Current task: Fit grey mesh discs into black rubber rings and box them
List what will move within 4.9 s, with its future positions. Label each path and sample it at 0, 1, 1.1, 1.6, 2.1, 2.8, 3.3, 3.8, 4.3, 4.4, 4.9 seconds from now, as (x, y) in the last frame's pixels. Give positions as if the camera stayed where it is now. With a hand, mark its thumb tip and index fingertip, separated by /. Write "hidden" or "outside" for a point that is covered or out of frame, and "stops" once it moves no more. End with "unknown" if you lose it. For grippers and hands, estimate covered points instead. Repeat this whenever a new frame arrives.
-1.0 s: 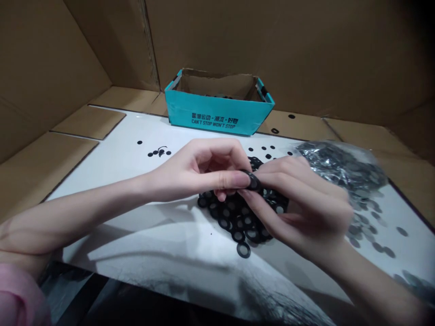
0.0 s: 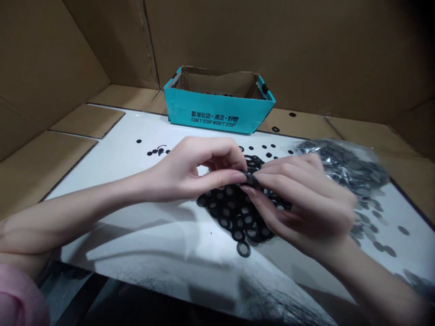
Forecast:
black rubber ring with grey mesh disc: (249, 179) (244, 178) (241, 177) (244, 181) (242, 184) (243, 175) (244, 178) (234, 180) (248, 177) (247, 179) (233, 186)
left hand: (245, 179)/(238, 179) (241, 180)/(232, 181) (235, 181)/(232, 182) (244, 186)/(234, 188) (244, 187)/(229, 192) (245, 181)/(236, 181) (241, 183)/(234, 188) (233, 189)/(226, 192) (248, 181)/(237, 185) (248, 184)/(233, 187) (233, 192)/(221, 196)
right hand: (245, 182)/(253, 191) (242, 182)/(249, 191) (241, 184)/(246, 188) (241, 183)/(247, 197) (241, 188)/(250, 202) (247, 179)/(251, 193) (242, 181)/(248, 196) (240, 186)/(245, 200) (247, 185)/(255, 203) (249, 184)/(252, 200) (239, 189)/(243, 206)

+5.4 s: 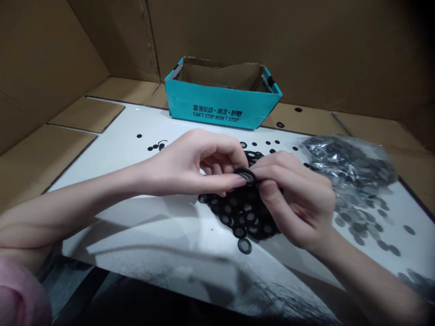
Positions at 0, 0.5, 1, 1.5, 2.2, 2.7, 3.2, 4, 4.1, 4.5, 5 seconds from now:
black rubber ring with grey mesh disc: (246, 176) (241, 180) (237, 182) (246, 170) (240, 175) (257, 178) (245, 173) (270, 186) (271, 182) (263, 184) (264, 169)
left hand: (245, 181)/(242, 182) (241, 188)/(229, 189) (231, 189)/(225, 193) (243, 174)/(238, 173) (239, 180)/(232, 181) (264, 199)/(260, 179) (242, 179)/(235, 183) (283, 210)/(280, 198) (272, 199)/(273, 197) (256, 171)/(234, 192) (249, 166)/(244, 174)
right hand: (259, 181)/(247, 190) (249, 184)/(252, 198) (248, 183)/(247, 192) (247, 175)/(249, 186) (247, 179)/(246, 192) (262, 173)/(254, 194) (251, 182)/(252, 190) (266, 180)/(249, 187) (272, 180)/(250, 181) (259, 187)/(247, 175) (260, 183)/(272, 161)

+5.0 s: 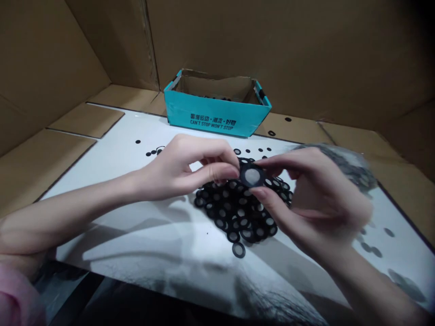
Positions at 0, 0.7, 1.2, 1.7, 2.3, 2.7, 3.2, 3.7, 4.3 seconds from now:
black rubber ring with grey mesh disc: (252, 176) (248, 185) (249, 179) (244, 178) (243, 181) (242, 181) (239, 187) (247, 179) (242, 181)
left hand: (239, 173)/(235, 179) (238, 185)/(240, 192) (239, 183)/(235, 187) (238, 180)/(230, 187) (236, 180)/(229, 188) (241, 187)/(228, 187) (239, 189)/(249, 185) (245, 193)/(241, 181) (237, 190)/(213, 195)
right hand: (250, 188)/(258, 168) (246, 193)/(256, 190) (253, 184)/(251, 188) (249, 182)/(252, 188) (249, 185)/(246, 191) (246, 183)/(245, 191) (237, 184)/(239, 186) (241, 179)/(243, 181) (242, 186)/(243, 191)

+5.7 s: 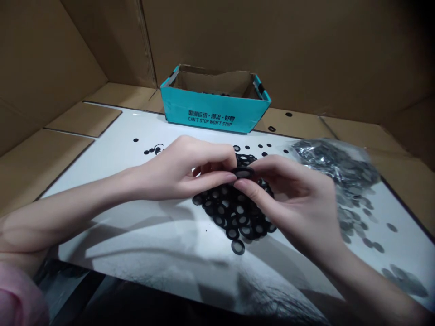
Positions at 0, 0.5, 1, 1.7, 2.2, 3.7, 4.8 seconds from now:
black rubber ring with grey mesh disc: (243, 173) (241, 174) (239, 177) (246, 185) (242, 189) (241, 184) (248, 190)
left hand: (231, 176)/(223, 181) (232, 180)/(222, 188) (230, 180)/(216, 189) (240, 190)/(230, 191) (233, 188)/(244, 194) (235, 189)/(235, 193) (243, 197)/(225, 201)
right hand: (238, 179)/(245, 181) (242, 176)/(243, 183) (241, 179)/(245, 190) (245, 180)/(249, 189) (248, 186)/(240, 196) (250, 186)/(245, 190) (247, 185)/(236, 193)

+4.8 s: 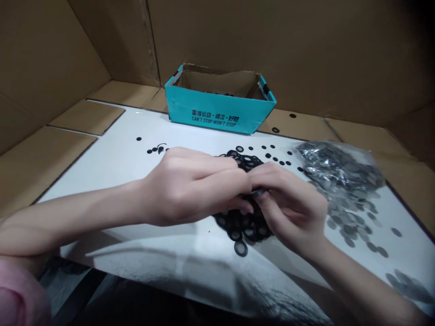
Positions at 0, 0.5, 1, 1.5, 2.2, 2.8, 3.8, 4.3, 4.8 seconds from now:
black rubber ring with grey mesh disc: (256, 193) (255, 198) (255, 206) (260, 209) (257, 206) (258, 208) (255, 205) (256, 204) (260, 188)
left hand: (251, 200)/(231, 203) (236, 196)/(231, 208) (244, 201)/(224, 205) (247, 206)/(227, 216) (241, 201)/(232, 212) (235, 209)/(234, 211) (243, 207)/(233, 218) (254, 220)/(254, 210) (261, 187)/(255, 177)
right hand: (253, 187)/(243, 195) (262, 198)/(252, 200) (252, 202)/(247, 207) (256, 204)/(249, 211) (261, 202)/(255, 206) (258, 204)/(249, 205) (246, 217)/(248, 194) (258, 206)/(242, 186) (259, 191)/(246, 173)

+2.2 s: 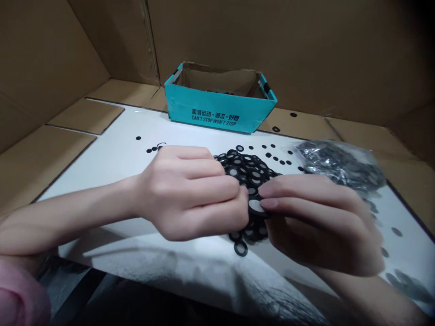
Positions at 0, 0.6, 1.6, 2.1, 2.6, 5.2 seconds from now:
black rubber ring with grey mesh disc: (258, 206) (259, 208) (256, 205) (257, 205) (261, 188) hidden
left hand: (242, 201)/(233, 213) (236, 210)/(234, 212) (244, 207)/(234, 219) (255, 220)/(255, 211) (262, 187)/(256, 177) (195, 59)/(209, 57)
right hand: (262, 202)/(257, 207) (259, 204)/(250, 205) (247, 217)/(249, 195) (260, 206)/(243, 187) (260, 191)/(247, 173) (313, 140)/(296, 145)

